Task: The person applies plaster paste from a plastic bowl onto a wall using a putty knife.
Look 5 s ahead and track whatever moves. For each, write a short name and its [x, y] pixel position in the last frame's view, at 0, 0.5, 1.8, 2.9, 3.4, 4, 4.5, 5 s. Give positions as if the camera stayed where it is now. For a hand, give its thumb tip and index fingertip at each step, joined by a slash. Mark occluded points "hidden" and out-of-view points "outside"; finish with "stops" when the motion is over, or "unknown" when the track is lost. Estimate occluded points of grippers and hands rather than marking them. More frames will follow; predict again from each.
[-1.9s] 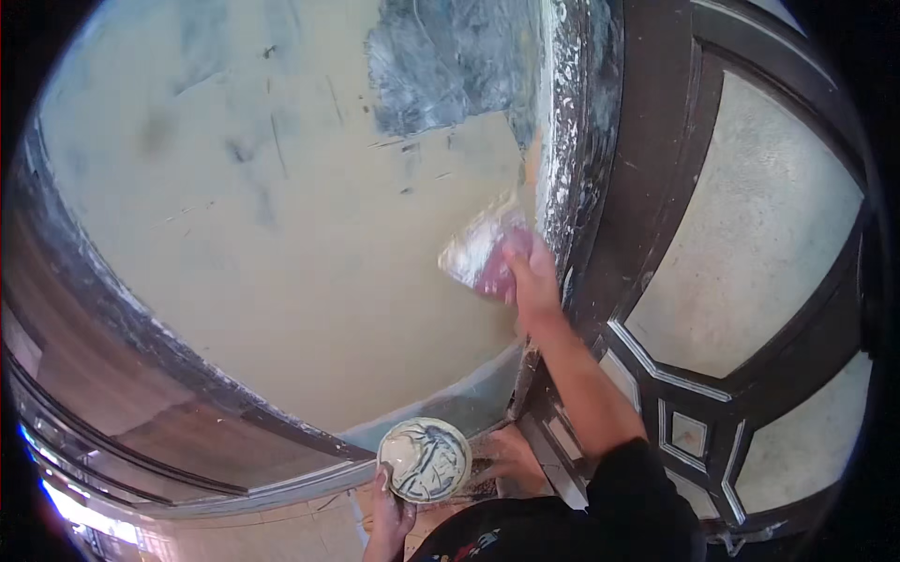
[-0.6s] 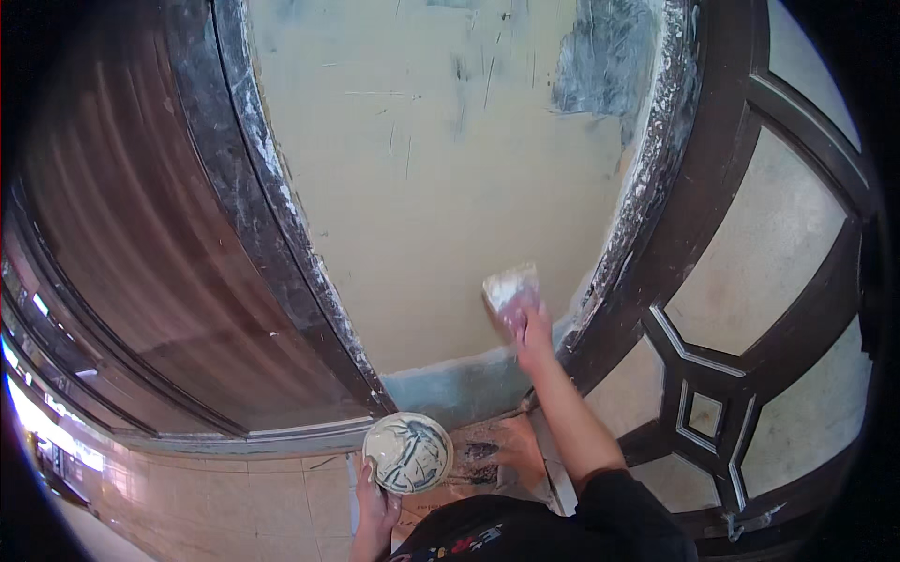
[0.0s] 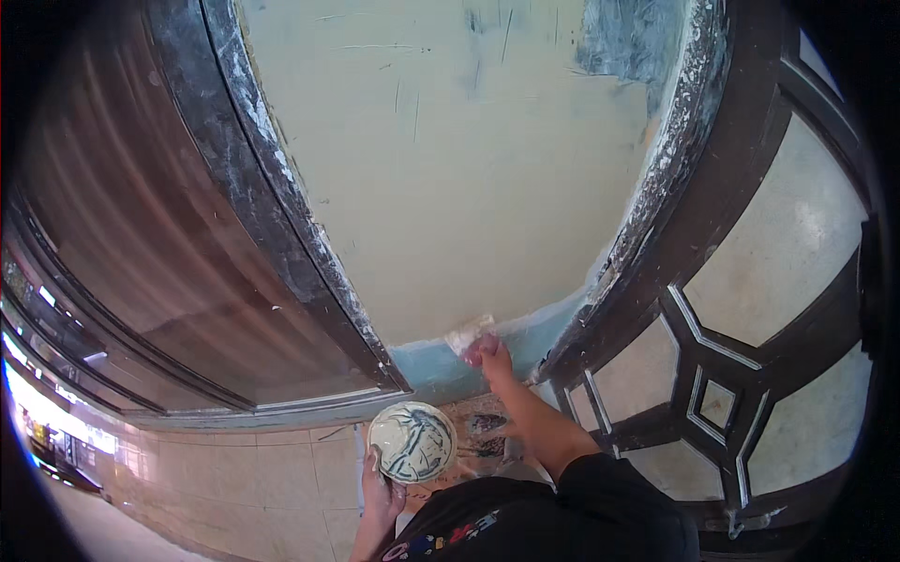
round plastic bowl of plaster: [412, 443] [421, 424] [465, 390] [513, 348] [450, 370] [422, 364] [412, 366] [405, 373]
pink plastic putty knife: [474, 340] [552, 212] [541, 317] [587, 234] [511, 191] outside [406, 81] [520, 211]
left hand: [371, 448]/[388, 434] [379, 427]/[394, 412] [427, 390]/[439, 380] [477, 349]/[483, 342] [414, 374]/[425, 366] [410, 380]/[409, 355] [370, 365]/[384, 350] [360, 375]/[377, 359]
right hand: [480, 342]/[485, 340] [569, 214]/[571, 210] [564, 310]/[564, 311] [605, 228]/[603, 221] [531, 187]/[538, 169] outside [423, 78]/[434, 52] [520, 205]/[540, 183]

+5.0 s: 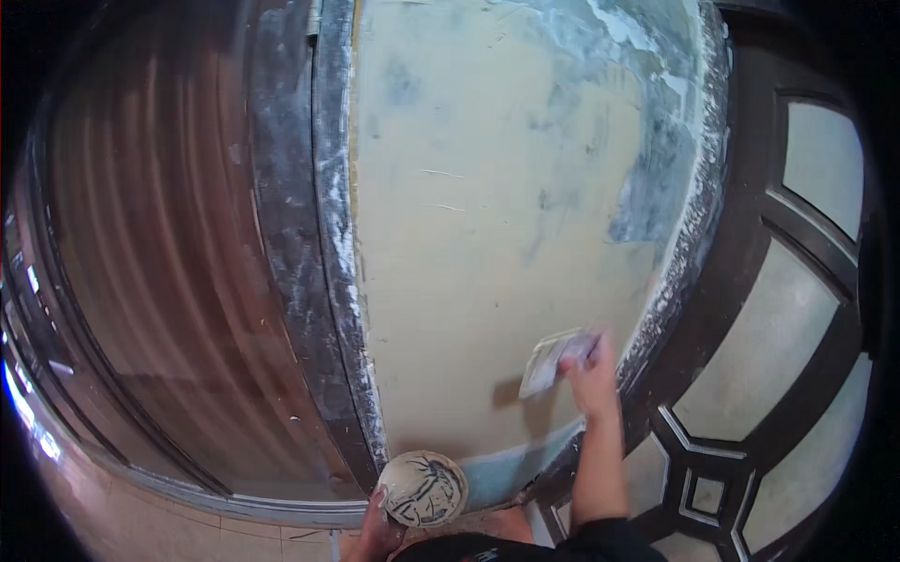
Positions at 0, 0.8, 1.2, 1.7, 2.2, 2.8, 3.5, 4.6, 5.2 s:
round plastic bowl of plaster: [423, 489] [476, 437] [527, 429] [541, 438] [535, 437] [527, 436] [486, 467] [484, 456] [497, 458]
pink plastic putty knife: [557, 360] [590, 400] [591, 395] [597, 401] [597, 383] [581, 386] [622, 341] [608, 362] [638, 374]
left hand: [380, 486]/[396, 473] [435, 449]/[442, 429] [498, 451]/[493, 427] [546, 479]/[495, 454] [545, 483]/[498, 457] [516, 477]/[484, 450] [468, 492]/[451, 470] [462, 476]/[449, 457] [472, 477]/[467, 458]
right hand: [558, 355]/[575, 335] [603, 405]/[606, 399] [605, 419]/[603, 408] [614, 420]/[610, 407] [599, 418]/[601, 402] [596, 413]/[597, 401] [632, 353]/[632, 338] [619, 369]/[618, 362] [645, 387]/[639, 377]

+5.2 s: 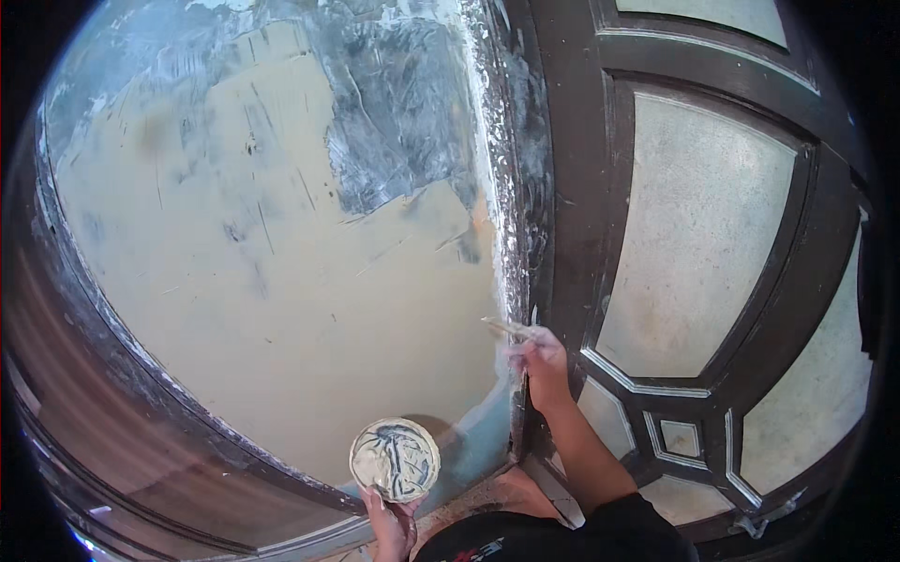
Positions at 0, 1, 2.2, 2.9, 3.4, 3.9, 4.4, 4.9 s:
round plastic bowl of plaster: [394, 461] [431, 469] [389, 470] [393, 467] [385, 472] stops
pink plastic putty knife: [512, 330] [490, 354] [474, 309] [463, 254] [483, 286] [483, 338] [481, 338] [477, 345]
left hand: [367, 488]/[368, 468] [405, 499]/[406, 479] [364, 496]/[365, 478] [366, 494]/[366, 475] [363, 500]/[358, 480] stops
right hand: [524, 344]/[518, 332] [501, 355]/[505, 348] [471, 331]/[470, 300] [457, 300]/[456, 265] [477, 315]/[476, 287] [478, 361]/[473, 338] [475, 359]/[468, 338] [472, 362]/[463, 344]

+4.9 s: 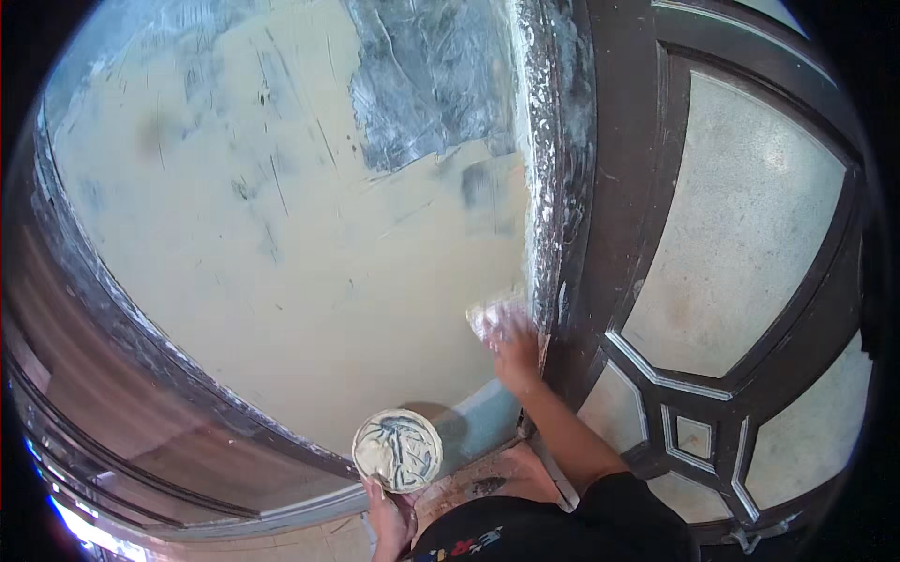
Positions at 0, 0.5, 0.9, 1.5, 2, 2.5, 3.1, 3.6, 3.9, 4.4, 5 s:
round plastic bowl of plaster: [397, 451] [416, 447] [406, 462] [445, 445] [451, 440] [441, 442] [434, 445] [432, 436] [435, 437] [443, 445] [437, 433]
pink plastic putty knife: [498, 320] [498, 198] [505, 360] [510, 377] [505, 399] [488, 398] [489, 400] [512, 407] [497, 430] [487, 429] [475, 422]
left hand: [374, 478]/[370, 458] [384, 474]/[387, 453] [378, 490]/[380, 472] [419, 477]/[412, 456] [423, 473]/[415, 452] [405, 473]/[416, 449] [405, 476]/[403, 454] [406, 471]/[400, 449] [415, 471]/[399, 451] [420, 468]/[411, 448] [413, 461]/[404, 438]
right hand: [491, 338]/[483, 319] [500, 245]/[487, 212] [500, 379]/[491, 361] [527, 378]/[513, 362] [519, 406]/[507, 394] [510, 415]/[494, 400] [508, 409]/[498, 396] [528, 397]/[518, 389] [508, 415]/[501, 407] [500, 414]/[488, 408] [489, 407]/[481, 394]

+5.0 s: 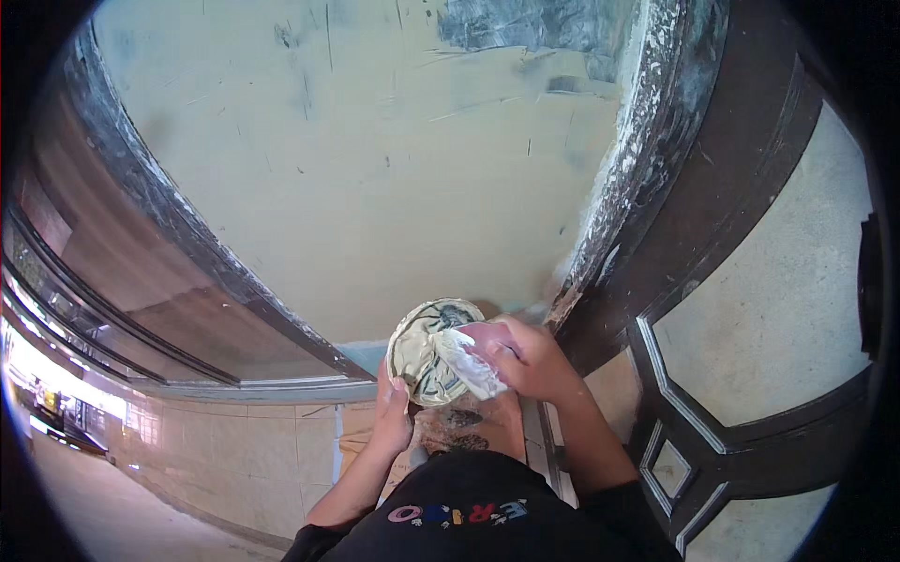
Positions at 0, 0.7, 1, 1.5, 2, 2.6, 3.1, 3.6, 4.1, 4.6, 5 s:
round plastic bowl of plaster: [433, 353] [429, 349] [433, 372] [421, 371] [371, 371] [384, 366] [384, 361] [373, 363] [386, 364] stops
pink plastic putty knife: [475, 357] [470, 363] [484, 364] [519, 266] outside outside [512, 14] outside outside [503, 68] [517, 78]
left hand: [398, 374]/[398, 346] [407, 384]/[394, 353] [405, 389]/[417, 372] [380, 386]/[401, 369] [334, 386]/[357, 371] [346, 375]/[372, 360] [342, 375]/[364, 358] [338, 377]/[354, 359] stops
right hand: [495, 345]/[493, 329] [488, 348]/[479, 337] [505, 345]/[493, 334] [546, 275]/[535, 256] [539, 27]/outside [556, 24]/outside [530, 51]/[499, 12] [540, 41]/outside [522, 48]/[489, 10] [503, 100]/[477, 65] [505, 117]/[486, 82]

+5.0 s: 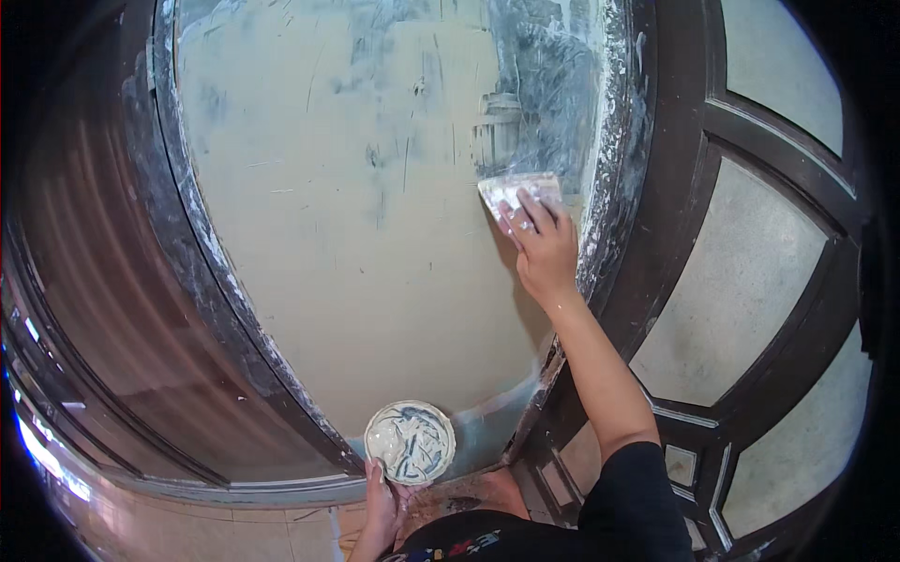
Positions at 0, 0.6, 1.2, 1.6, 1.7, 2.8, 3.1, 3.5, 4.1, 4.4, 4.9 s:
round plastic bowl of plaster: [409, 443] [411, 443] [394, 446] [389, 451] [389, 449] [400, 449] [397, 455] [391, 468] [390, 474] [373, 480] [367, 442]
pink plastic putty knife: [520, 200] [517, 126] [492, 192] [510, 212] [518, 195] [504, 175] [514, 125] [487, 120] [412, 133] [425, 364] [429, 391]
left hand: [374, 459]/[383, 444] [374, 459]/[380, 443] [359, 465]/[364, 447] [356, 469]/[357, 449] [356, 468]/[358, 448] [359, 468]/[377, 450] [357, 474]/[380, 454] [343, 482]/[369, 458] [341, 486]/[367, 464] [328, 490]/[354, 469] [319, 449]/[343, 433]
right hand: [512, 229]/[500, 204] [521, 163]/[502, 136] [497, 208]/[479, 182] [516, 233]/[497, 205] [518, 221]/[501, 193] [510, 208]/[495, 182] [508, 166]/[497, 132] [485, 158]/[476, 129] [415, 181]/[393, 150] [428, 386]/[415, 368] [445, 393]/[435, 371]

